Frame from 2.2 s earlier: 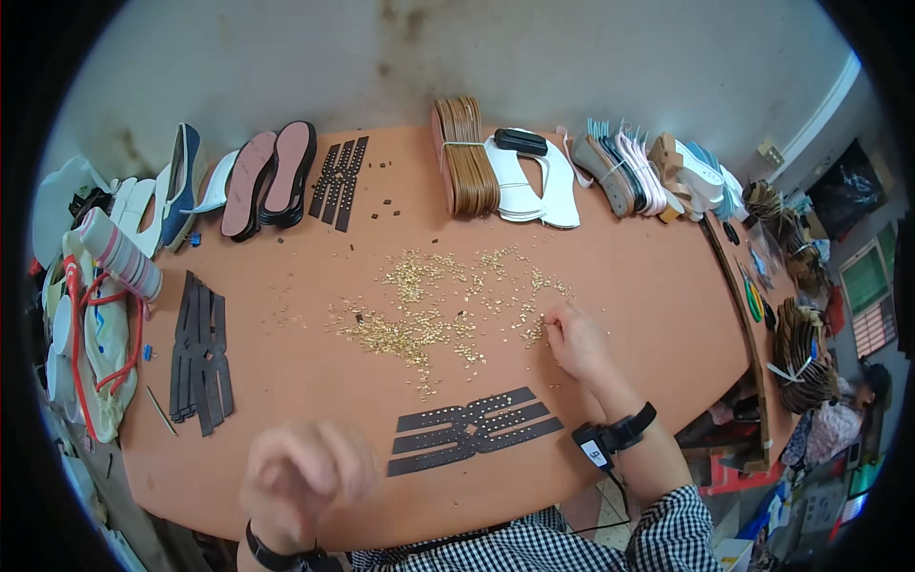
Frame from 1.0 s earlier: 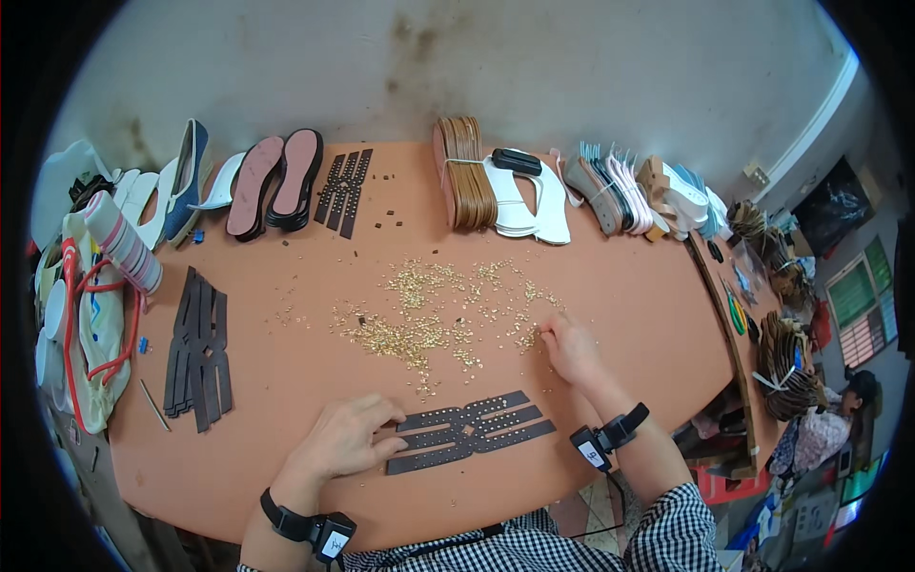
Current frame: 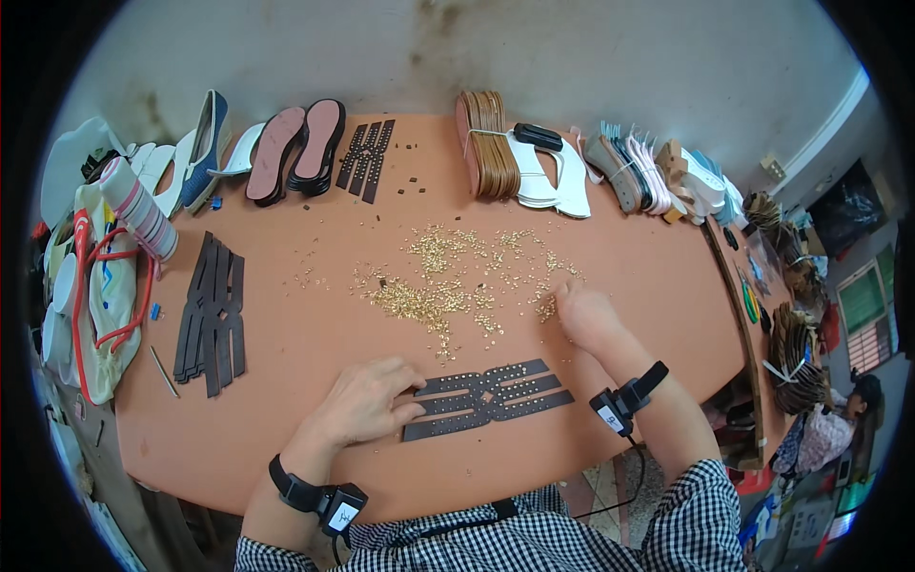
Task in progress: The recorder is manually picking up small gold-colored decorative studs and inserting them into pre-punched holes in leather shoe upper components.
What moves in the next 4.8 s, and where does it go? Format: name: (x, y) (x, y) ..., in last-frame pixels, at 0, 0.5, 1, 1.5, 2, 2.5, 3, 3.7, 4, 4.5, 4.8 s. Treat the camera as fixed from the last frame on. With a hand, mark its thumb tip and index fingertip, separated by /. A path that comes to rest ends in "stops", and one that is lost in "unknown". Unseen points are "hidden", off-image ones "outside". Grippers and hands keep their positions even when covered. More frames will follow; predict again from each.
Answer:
pinch of small gold studs: (558, 292) (558, 289) (564, 294) (503, 389) (495, 393) (492, 394) (490, 398) hidden hidden hidden hidden
pinch of small gold studs: hidden hidden hidden hidden hidden hidden hidden (556, 326) (558, 321) (559, 312) (530, 365)
left hand: (418, 411)/(415, 384) (417, 405)/(418, 382) (420, 404)/(420, 383) (419, 407)/(420, 384) (420, 410)/(422, 385) (421, 409)/(418, 387) (417, 410)/(418, 387) (396, 381)/(396, 370) (400, 382)/(401, 371) (406, 384)/(405, 369) (418, 410)/(423, 384)
right hand: (567, 305)/(569, 301) (568, 303)/(566, 296) (570, 304)/(571, 297) (511, 405)/(513, 396) (505, 407)/(506, 398) (498, 401)/(503, 394) (493, 399)/(502, 391) (561, 328)/(565, 325) (562, 327)/(565, 322) (567, 321)/(568, 319) (533, 368)/(538, 365)

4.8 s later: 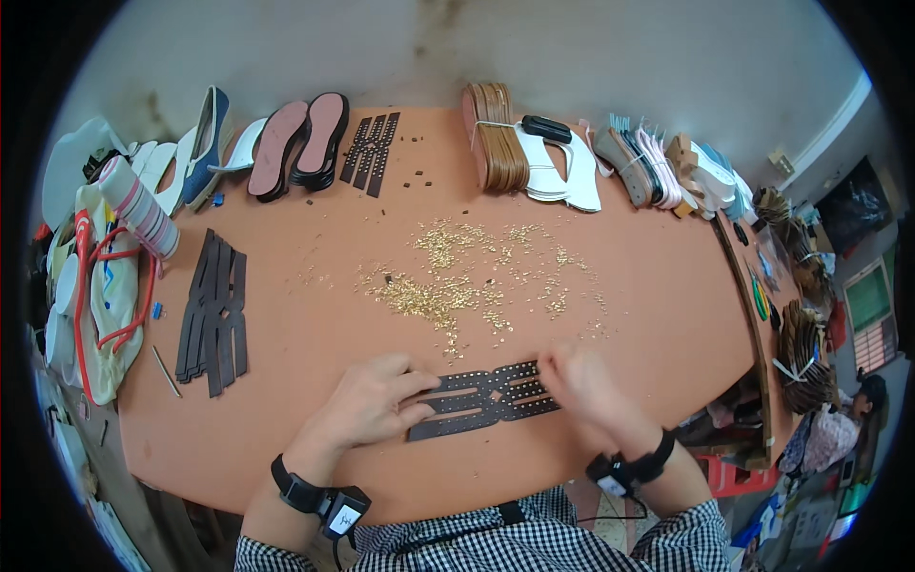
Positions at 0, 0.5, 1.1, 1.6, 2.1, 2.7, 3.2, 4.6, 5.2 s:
pinch of small gold studs: (540, 363) (500, 398) (500, 399) (493, 395) (485, 391) hidden hidden hidden hidden
pinch of small gold studs: hidden hidden hidden hidden hidden (593, 310) (599, 293) (591, 280) (585, 274)
left hand: (426, 409)/(431, 383) (426, 413)/(434, 387) (432, 411)/(435, 386) (428, 411)/(433, 387) (426, 413)/(427, 389) (420, 377)/(410, 372) (418, 355)/(410, 359) (423, 350)/(415, 350) (431, 357)/(422, 348)
right hand: (544, 367)/(549, 363) (503, 409)/(509, 402) (506, 407)/(509, 399) (502, 404)/(504, 394) (493, 407)/(495, 395) (592, 313)/(596, 314) (600, 295)/(600, 295) (594, 283)/(594, 284) (590, 281)/(593, 280)

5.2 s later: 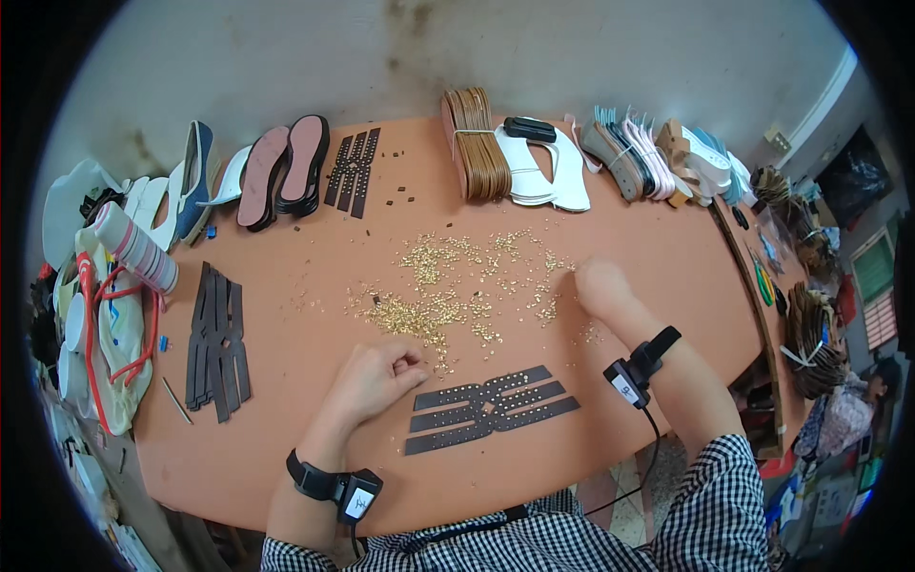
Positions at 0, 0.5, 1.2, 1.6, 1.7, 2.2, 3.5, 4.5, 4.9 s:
pinch of small gold studs: (576, 275) (500, 407) (485, 404) (482, 402) (482, 403) (481, 397) hidden hidden hidden
left hand: (422, 372)/(414, 364) (435, 402)/(435, 377) (442, 405)/(437, 380) (441, 400)/(436, 379) (441, 400)/(435, 379) (443, 404)/(433, 382) (434, 393)/(428, 374) stops
right hand: (582, 282)/(585, 280) (506, 409)/(511, 404) (488, 414)/(492, 405) (487, 414)/(491, 405) (486, 414)/(491, 406) (484, 410)/(492, 396) (540, 356)/(568, 303) (558, 289)/(559, 288) (559, 288)/(564, 289)

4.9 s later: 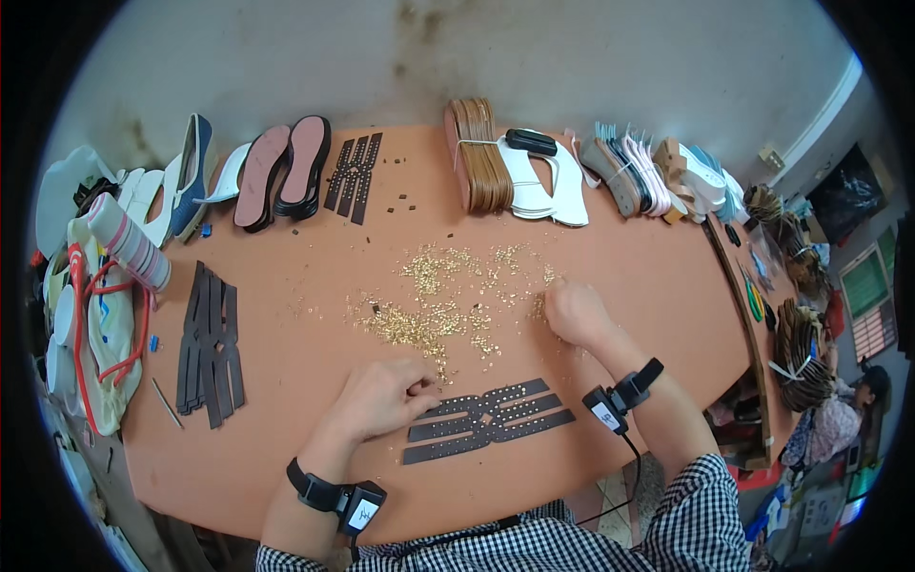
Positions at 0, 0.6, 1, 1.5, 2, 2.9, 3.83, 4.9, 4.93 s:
pinch of small gold studs: (546, 296) (483, 404) (483, 405) (483, 406) (486, 406) (484, 408) (493, 403) (485, 409) (485, 409)
right hand: (550, 303)/(555, 303) (487, 414)/(489, 406) (487, 415)/(489, 406) (488, 417)/(490, 408) (492, 414)/(493, 409) (489, 417)/(488, 407) (495, 410)/(500, 403) (489, 414)/(491, 406) (489, 414)/(491, 406)

